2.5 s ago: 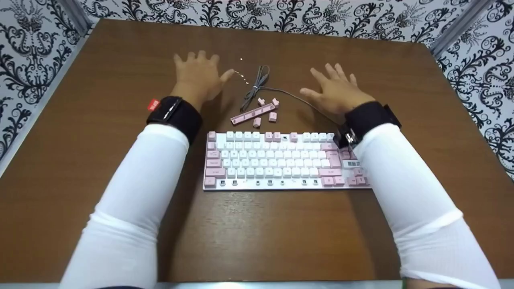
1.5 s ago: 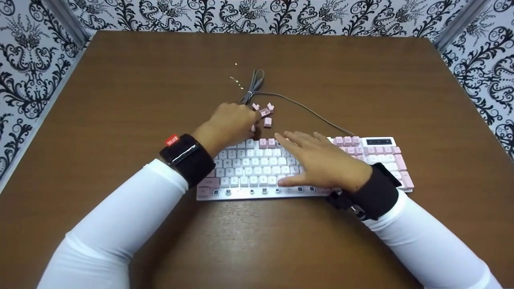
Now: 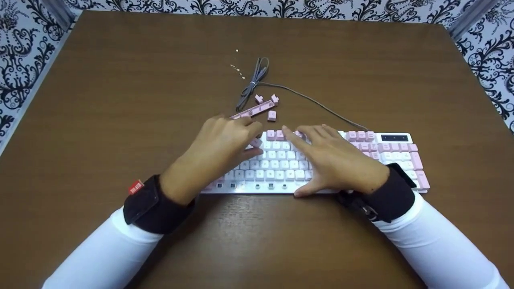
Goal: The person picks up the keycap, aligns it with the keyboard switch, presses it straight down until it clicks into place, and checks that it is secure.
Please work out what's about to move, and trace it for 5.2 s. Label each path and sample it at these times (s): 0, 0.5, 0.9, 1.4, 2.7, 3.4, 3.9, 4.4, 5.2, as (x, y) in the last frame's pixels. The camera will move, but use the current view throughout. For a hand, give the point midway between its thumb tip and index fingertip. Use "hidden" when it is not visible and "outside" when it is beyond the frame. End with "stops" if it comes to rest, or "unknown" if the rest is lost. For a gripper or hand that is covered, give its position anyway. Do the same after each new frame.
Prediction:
small pink keycap: (255, 143) (258, 152) (253, 152) (254, 150) (243, 171) hidden hidden (239, 180) (232, 184)
left hand: (260, 146) (261, 156) (254, 155) (258, 154) (246, 172) (268, 186) (265, 184) (241, 183) (233, 186)

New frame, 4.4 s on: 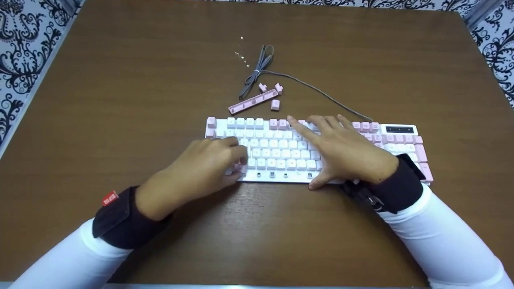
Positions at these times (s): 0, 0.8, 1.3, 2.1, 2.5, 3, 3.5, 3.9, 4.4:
small pink keycap: (240, 168) (233, 171) hidden hidden hidden hidden hidden hidden (311, 173)
left hand: (242, 171) (234, 173) (284, 171) (309, 172) (311, 172) (313, 171) (315, 172) (311, 171) (274, 105)
right hand: (299, 156) (300, 157) (301, 157) (312, 154) (311, 155) unknown

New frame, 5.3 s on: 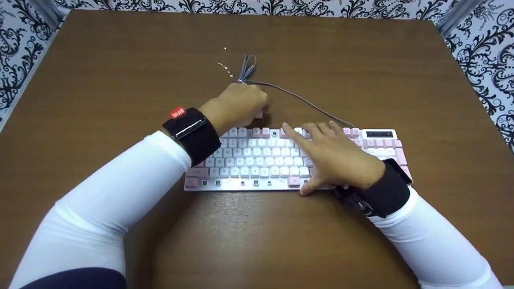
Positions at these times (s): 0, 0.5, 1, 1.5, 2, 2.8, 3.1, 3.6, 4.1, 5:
small pink keycap: (259, 115) (259, 115) (265, 113) (278, 129) hidden hidden hidden hidden hidden hidden
left hand: (263, 115) (261, 117) (265, 113) (276, 134) (292, 159) (305, 167) (302, 168) (302, 168) (304, 168) (307, 165)
right hand: (293, 162) (312, 158) (326, 161) (322, 157) (317, 150) stops

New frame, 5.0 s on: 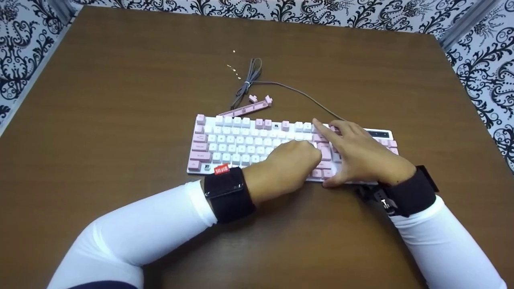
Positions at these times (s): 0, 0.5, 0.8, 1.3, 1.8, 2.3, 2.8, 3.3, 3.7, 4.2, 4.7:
left hand: (311, 168) (308, 167) (313, 168) (300, 157) (253, 97) (254, 101) (249, 99) (247, 102) (252, 99) (251, 99) (247, 101)

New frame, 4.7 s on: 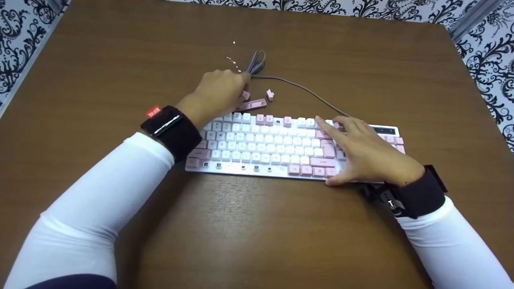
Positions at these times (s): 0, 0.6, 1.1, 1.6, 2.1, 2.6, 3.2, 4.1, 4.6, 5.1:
small pink keycap: (246, 95) (254, 114) (252, 141) (254, 142) (253, 141) (252, 141) (251, 140) (216, 151) (208, 163) (206, 164)
left hand: (247, 95) (254, 117) (254, 143) (256, 144) (259, 140) (253, 142) (255, 143) (221, 155) (206, 165) (207, 165)

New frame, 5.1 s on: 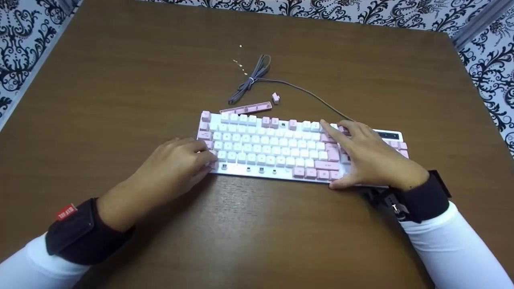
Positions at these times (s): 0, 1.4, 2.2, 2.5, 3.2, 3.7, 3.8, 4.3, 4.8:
left hand: (213, 166) (211, 168) (211, 167) (211, 168) (210, 168) (208, 165) (206, 166) (231, 144) (265, 102)

